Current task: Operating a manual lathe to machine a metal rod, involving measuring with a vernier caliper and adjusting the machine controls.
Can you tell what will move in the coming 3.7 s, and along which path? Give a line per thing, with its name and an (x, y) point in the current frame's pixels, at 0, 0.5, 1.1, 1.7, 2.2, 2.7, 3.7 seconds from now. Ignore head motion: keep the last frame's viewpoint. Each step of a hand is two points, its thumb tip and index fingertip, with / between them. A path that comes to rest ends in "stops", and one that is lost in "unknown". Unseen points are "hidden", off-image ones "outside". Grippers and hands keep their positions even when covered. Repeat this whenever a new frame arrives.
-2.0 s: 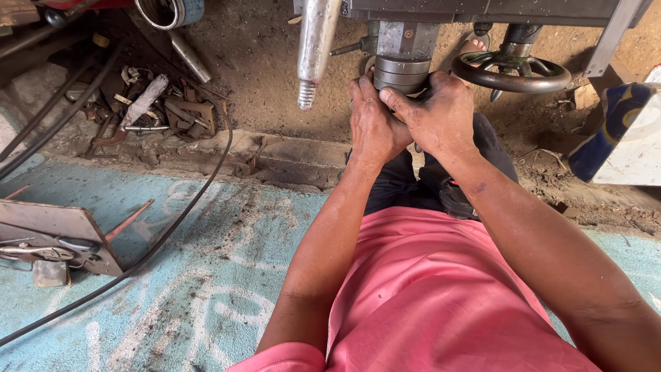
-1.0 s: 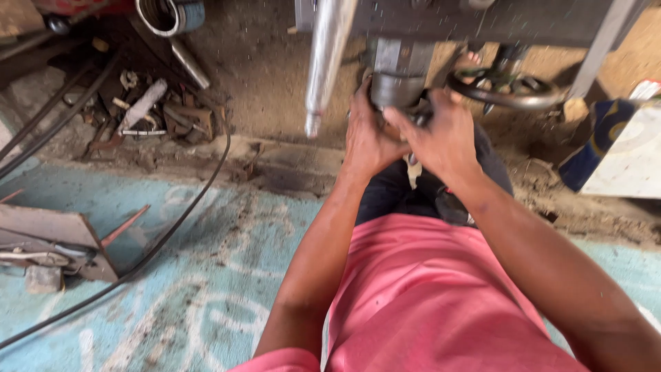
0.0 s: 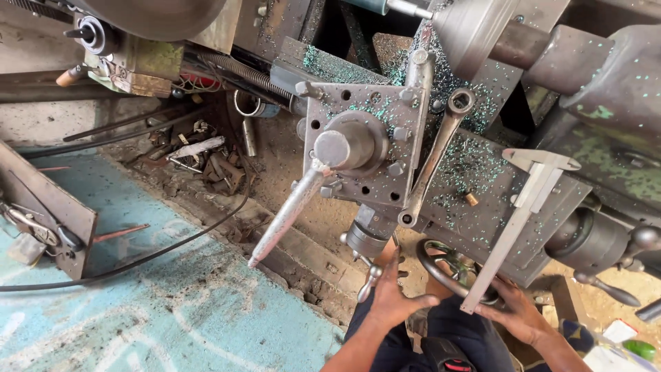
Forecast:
left hand: (438, 300)/(396, 247) (462, 291)/(418, 243) (459, 286)/(432, 244) (454, 284)/(434, 241) (449, 279)/(419, 236) (447, 285)/(410, 234) (311, 289)/(279, 276)
right hand: (474, 307)/(484, 275) (476, 308)/(474, 272) (471, 304)/(471, 275) (468, 302)/(479, 275) (468, 303)/(478, 281) (471, 300)/(485, 299) (484, 296)/(480, 266)

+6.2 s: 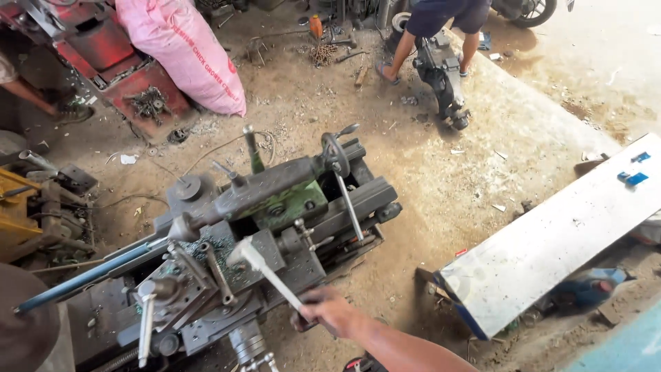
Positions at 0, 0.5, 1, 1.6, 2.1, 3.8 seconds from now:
steel vernier caliper: (266, 272) (343, 302) (335, 304) (319, 309) (297, 300) hidden
right hand: (301, 313)/(293, 312) (354, 319)/(376, 322) (347, 325)/(362, 334) (329, 335)/(322, 339) (303, 333)/(307, 343) unknown

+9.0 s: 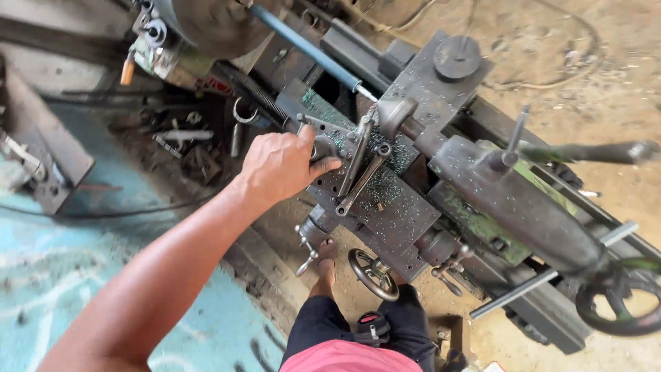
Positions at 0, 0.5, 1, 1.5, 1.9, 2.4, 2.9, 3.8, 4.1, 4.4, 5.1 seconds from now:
steel vernier caliper: (502, 248) (468, 45) (412, 57) (401, 60) (396, 69) (395, 70) (395, 61) (370, 92) (360, 111) (389, 85) (400, 67)
left hand: (338, 167)/(301, 150) (340, 157)/(304, 143) (343, 156)/(308, 148) (343, 156)/(309, 148) (342, 158)/(308, 148) (340, 159)/(306, 151) (342, 161)/(307, 150) (348, 136)/(309, 118) (346, 138)/(306, 121) (331, 124)/(308, 117) (336, 135)/(308, 137)

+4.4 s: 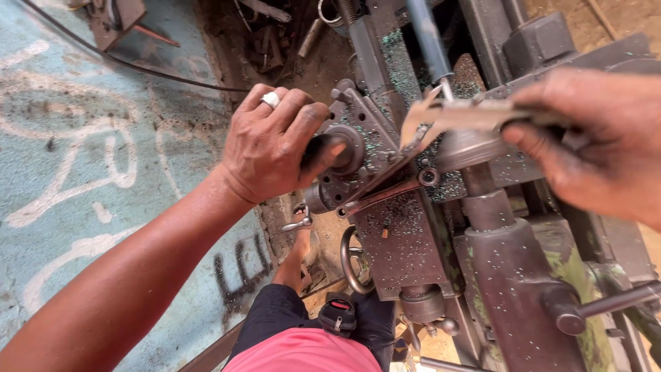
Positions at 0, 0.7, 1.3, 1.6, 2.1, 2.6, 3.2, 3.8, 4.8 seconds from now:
steel vernier caliper: (470, 115) (516, 78) (509, 84) (508, 84) (507, 85) (502, 87) (498, 87) (495, 84) (493, 82)
left hand: (343, 145)/(323, 113) (354, 149)/(320, 131) (353, 146)/(320, 132) (352, 146)/(320, 132) (352, 145)/(320, 133) (352, 146)/(320, 131) (352, 144)/(318, 132) (349, 145)/(317, 133) (346, 146)/(327, 133)
right hand: (505, 132)/(498, 116) (512, 94)/(564, 83) (502, 96)/(562, 84) (501, 96)/(565, 85) (501, 96)/(565, 87) (495, 98)/(559, 87) (490, 105)/(559, 84) (489, 103)/(548, 79) (488, 101)/(543, 76)

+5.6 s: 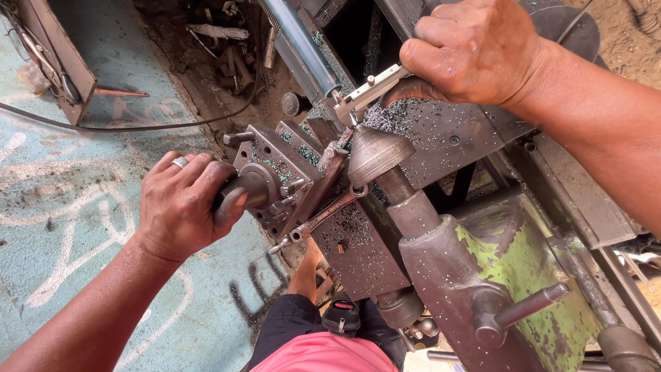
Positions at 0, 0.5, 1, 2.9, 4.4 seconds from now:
steel vernier caliper: (384, 82) (384, 81) (383, 82) hidden (297, 296)
ball crank handle with dial: (281, 243) (281, 243) (281, 243) (281, 243) (269, 227)
left hand: (244, 190)/(230, 178) (244, 190)/(230, 177) (244, 189)/(232, 178) (228, 223)/(199, 192) (269, 253)/(273, 197)

